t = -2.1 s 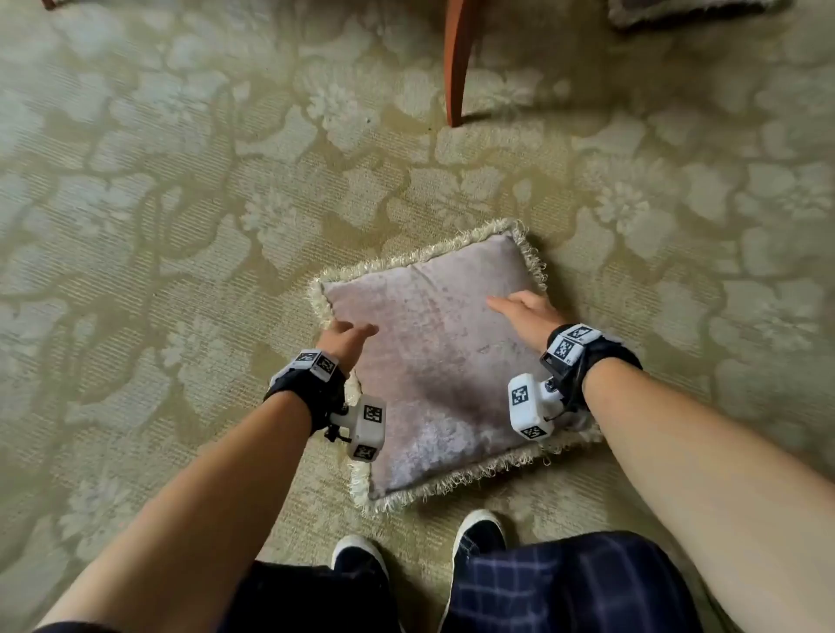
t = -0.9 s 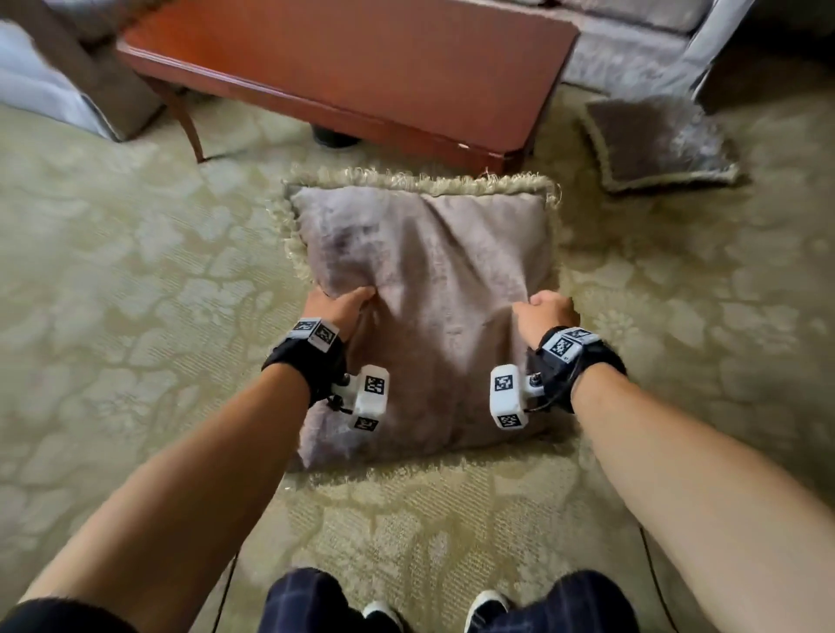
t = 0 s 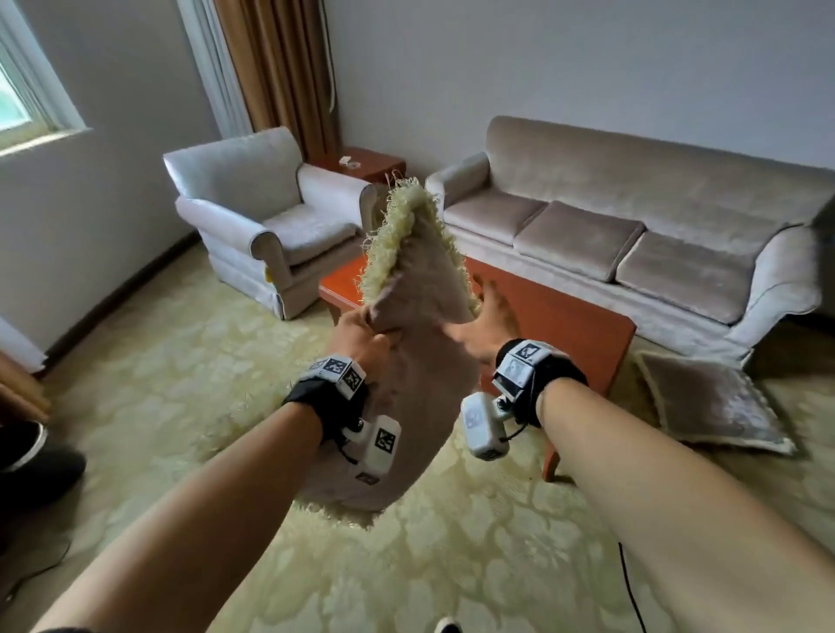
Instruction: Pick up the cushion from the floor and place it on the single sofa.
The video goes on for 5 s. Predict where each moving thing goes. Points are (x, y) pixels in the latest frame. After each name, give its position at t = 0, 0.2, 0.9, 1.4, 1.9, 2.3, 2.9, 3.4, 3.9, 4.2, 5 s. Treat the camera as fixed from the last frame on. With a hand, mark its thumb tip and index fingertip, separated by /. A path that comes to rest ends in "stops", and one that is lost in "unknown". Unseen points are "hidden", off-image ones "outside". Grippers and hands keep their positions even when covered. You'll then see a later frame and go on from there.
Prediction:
mauve velvet cushion with cream fringe: (398, 392) (369, 354) (286, 247) (267, 202) (264, 171) (266, 153) (280, 151) (271, 163) (263, 181) (264, 192) (265, 196)
left hand: (402, 334)/(395, 326) (384, 295)/(369, 287) (268, 215)/(248, 209) (255, 175)/(250, 169) (257, 150)/(245, 145) (258, 133)/(256, 131) (264, 143)/(261, 144) (257, 158)/(256, 161) (242, 174)/(242, 175) (237, 178)/(236, 179) (273, 210)/(274, 210)
right hand: (435, 321)/(474, 274) (393, 298)/(372, 225) (311, 200)/(301, 194) (291, 168)/(281, 165) (281, 141)/(276, 141) (280, 124)/(274, 123) (276, 124)/(269, 127) (264, 137)/(259, 141) (263, 155)/(262, 154) (275, 166)/(276, 166) (304, 208)/(298, 209)

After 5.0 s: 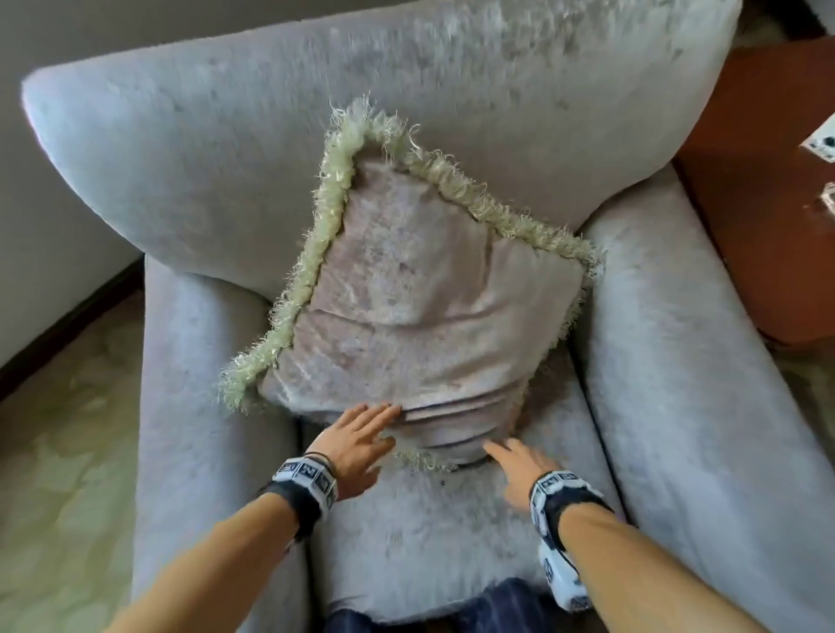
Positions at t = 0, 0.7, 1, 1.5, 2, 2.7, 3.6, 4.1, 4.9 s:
mauve velvet cushion with cream fringe: (415, 307) (415, 307) (424, 308) (416, 301) (415, 291) (413, 296) (413, 296) (414, 297) (419, 270)
left hand: (372, 483)/(389, 449) (356, 336)/(314, 293) (373, 255)/(357, 260) (365, 229)/(361, 240) (348, 223)/(346, 237) (410, 421)/(418, 363) (443, 292)/(450, 245) (436, 271)/(437, 223) (480, 290)/(455, 250)
right hand: (502, 483)/(486, 438) (517, 489)/(521, 469) (469, 335)/(476, 325) (466, 321)/(472, 273) (406, 359)/(390, 310) (502, 416)/(528, 404) (431, 469)/(427, 402) (461, 491)/(472, 497) (493, 412)/(508, 374)

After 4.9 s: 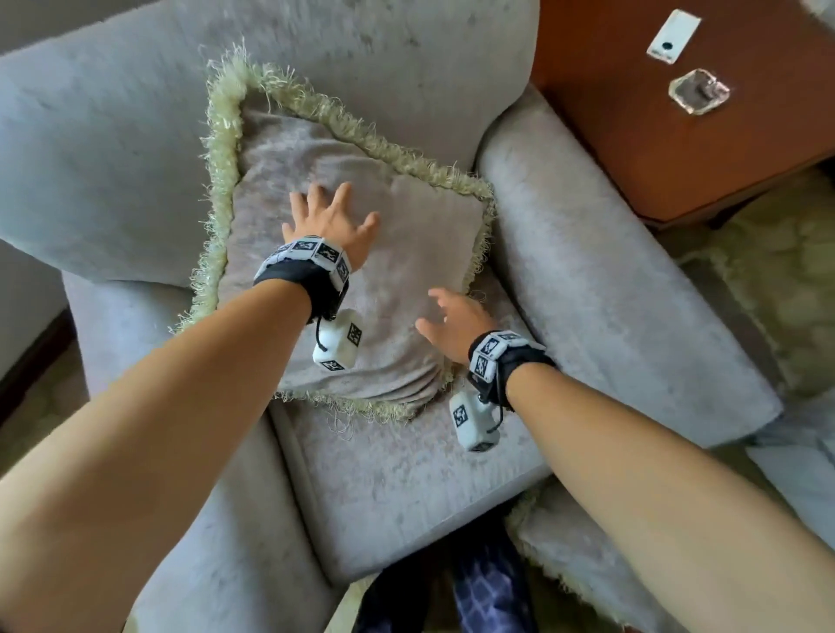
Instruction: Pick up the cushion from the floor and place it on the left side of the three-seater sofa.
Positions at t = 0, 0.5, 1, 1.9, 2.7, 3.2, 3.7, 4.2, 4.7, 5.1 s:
mauve velvet cushion with cream fringe: (594, 555) (594, 555) (594, 555) (594, 555) (594, 555) (607, 497) (712, 525) outside outside outside
left hand: (376, 215)/(349, 188) (638, 295)/(613, 242) outside (790, 512)/(761, 491) (628, 491)/(610, 489) (606, 478)/(597, 473) outside/(832, 586) outside unknown
right hand: (419, 322)/(429, 292) (652, 334)/(670, 310) outside outside (670, 525)/(677, 529) (645, 518)/(668, 526) (834, 595)/outside outside unknown

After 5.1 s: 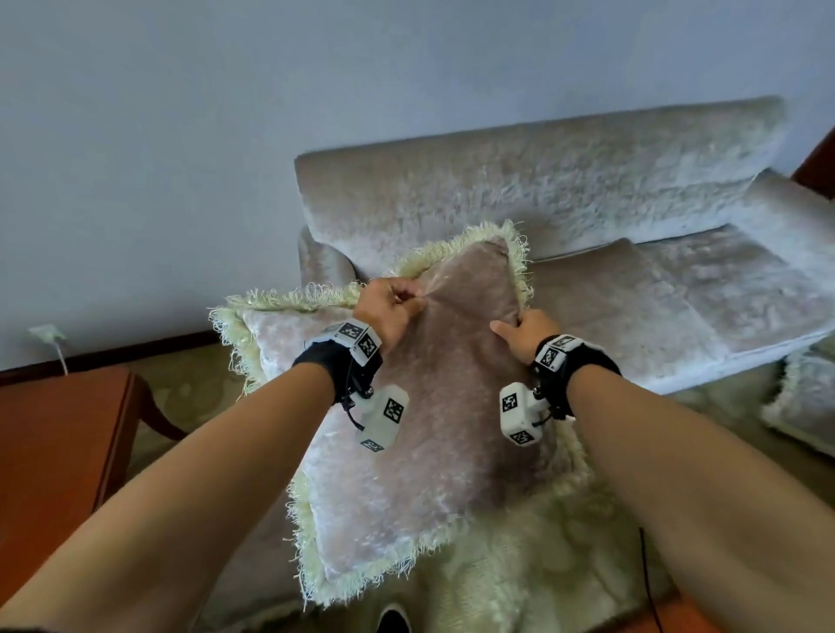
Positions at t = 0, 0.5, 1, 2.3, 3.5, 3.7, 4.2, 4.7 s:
mauve velvet cushion with cream fringe: (417, 411) (454, 273) (456, 256) (426, 288) (416, 264) (420, 258) stops
left hand: (425, 300)/(429, 300) (429, 246)/(431, 249) (432, 229)/(429, 228) (383, 226)/(367, 229) (369, 202)/(364, 204) (428, 217)/(423, 195) (425, 206)/(419, 192) (429, 202)/(417, 189)
right hand: (490, 321)/(505, 332) (507, 216)/(520, 219) (488, 200)/(498, 201) (453, 203)/(454, 212) (492, 232)/(506, 230) (424, 234)/(421, 209) (428, 272)/(423, 249) (443, 289)/(430, 267)

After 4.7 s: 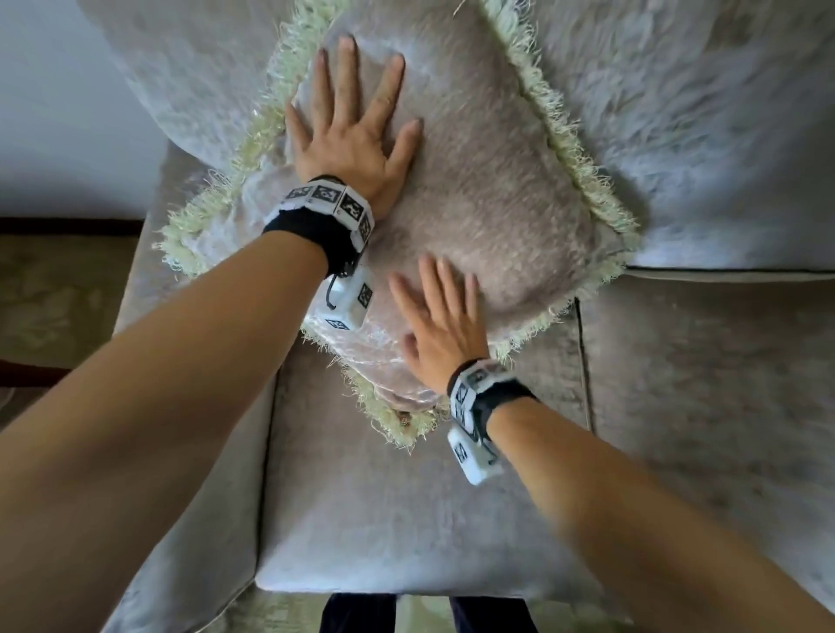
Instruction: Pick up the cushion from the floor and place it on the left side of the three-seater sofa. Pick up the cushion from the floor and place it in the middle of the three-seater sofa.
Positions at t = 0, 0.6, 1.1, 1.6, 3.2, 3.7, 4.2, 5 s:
mauve velvet cushion with cream fringe: (50, 540) (50, 540) (50, 540) (50, 540) hidden outside outside outside
left hand: (415, 119)/(393, 58) (320, 231)/(266, 189) (265, 322)/(218, 282) (2, 405)/outside unknown
right hand: (413, 349)/(398, 289) (527, 297)/(570, 246) (476, 352)/(508, 316) (51, 391)/(70, 397) unknown

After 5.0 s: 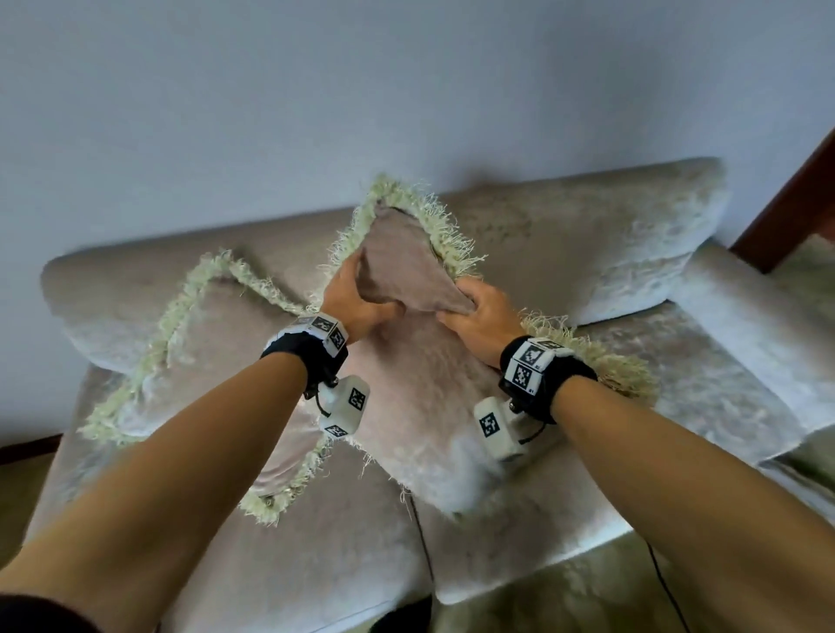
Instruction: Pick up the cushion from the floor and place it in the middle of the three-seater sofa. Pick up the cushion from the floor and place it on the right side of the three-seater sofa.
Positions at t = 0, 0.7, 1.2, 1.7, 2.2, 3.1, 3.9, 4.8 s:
mauve velvet cushion with cream fringe: (424, 365) (465, 306) (457, 315) stops
left hand: (409, 309)/(366, 254) (449, 227)/(448, 229) (460, 275)/(446, 256) (449, 273)/(434, 260) (456, 275)/(438, 262) (456, 298)/(434, 283) (545, 353)/(536, 341) (821, 344)/(796, 335)
right hand: (438, 315)/(456, 316) (500, 259)/(504, 253) (503, 298)/(501, 271) (524, 267)/(537, 260) (495, 373)/(487, 365) (512, 443)/(502, 441) (556, 364)/(552, 362) (826, 352)/(817, 353)

